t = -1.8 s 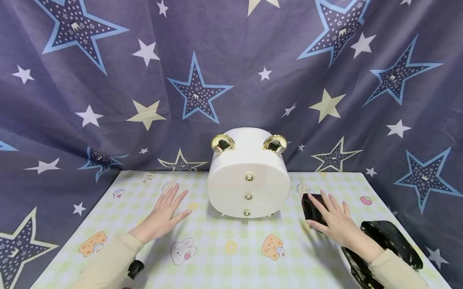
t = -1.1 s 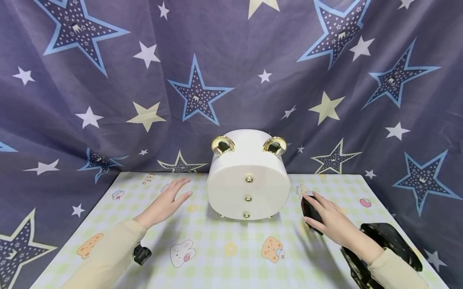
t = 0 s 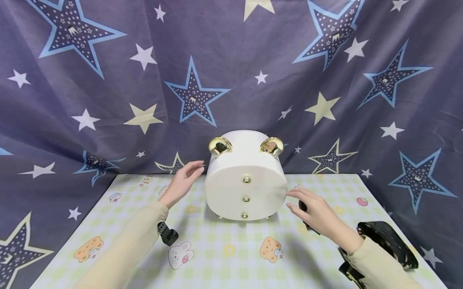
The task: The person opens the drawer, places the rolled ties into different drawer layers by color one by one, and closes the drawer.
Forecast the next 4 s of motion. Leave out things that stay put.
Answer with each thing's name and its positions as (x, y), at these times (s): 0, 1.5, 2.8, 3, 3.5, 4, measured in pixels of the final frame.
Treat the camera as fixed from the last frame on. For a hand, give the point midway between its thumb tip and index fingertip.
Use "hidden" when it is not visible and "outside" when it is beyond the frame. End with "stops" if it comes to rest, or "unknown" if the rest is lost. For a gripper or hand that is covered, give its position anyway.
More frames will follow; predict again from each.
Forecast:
right hand: (281, 199) (252, 183) (240, 180) (239, 180) (239, 183) (239, 186)

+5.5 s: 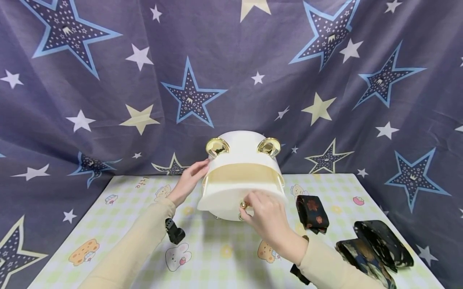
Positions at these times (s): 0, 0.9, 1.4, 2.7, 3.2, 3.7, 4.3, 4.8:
white drawer with gold knob: (242, 191) (242, 198) stops
right hand: (239, 204) (237, 218) (237, 224) (238, 225) (253, 229) (272, 225) (294, 214) (299, 206)

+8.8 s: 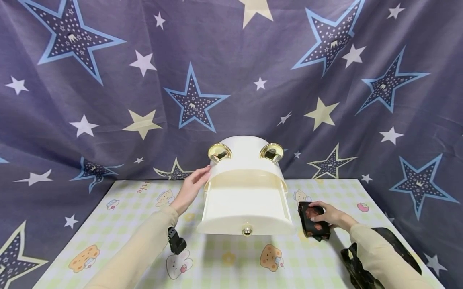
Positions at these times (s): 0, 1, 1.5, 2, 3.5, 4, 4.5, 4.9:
rolled black tie with orange flowers: (313, 220) (308, 219) (308, 216) (311, 212) (318, 195) (305, 192) (288, 187) (277, 187)
right hand: (304, 212) (297, 210) (295, 208) (298, 203) (303, 187) (291, 182) (274, 181) (263, 181)

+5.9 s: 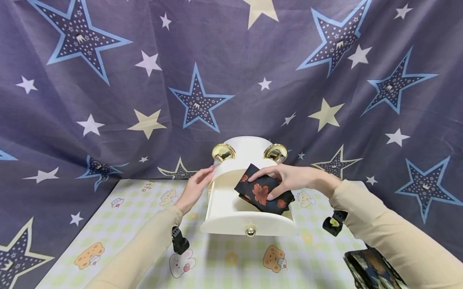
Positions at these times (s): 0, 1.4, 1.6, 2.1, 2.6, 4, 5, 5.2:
right hand: (252, 189) (247, 187) (247, 187) (250, 187) (256, 186) (268, 210) (256, 228) (253, 231)

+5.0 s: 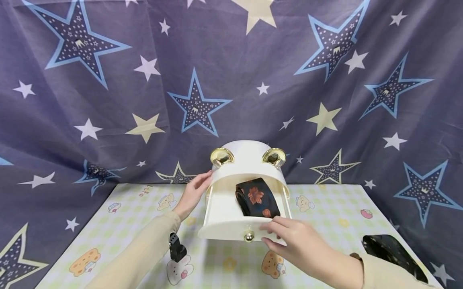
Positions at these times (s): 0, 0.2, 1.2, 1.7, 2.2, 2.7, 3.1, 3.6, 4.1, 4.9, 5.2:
white drawer with gold knob: (247, 217) (247, 217) (247, 217) (247, 217) (247, 210) (246, 204) (246, 202) (246, 198) (246, 193) (246, 189) (246, 188)
right hand: (255, 233) (251, 236) (239, 238) (239, 234) (241, 225) (239, 219) (240, 215) (240, 209) (239, 201) (241, 194) (241, 192)

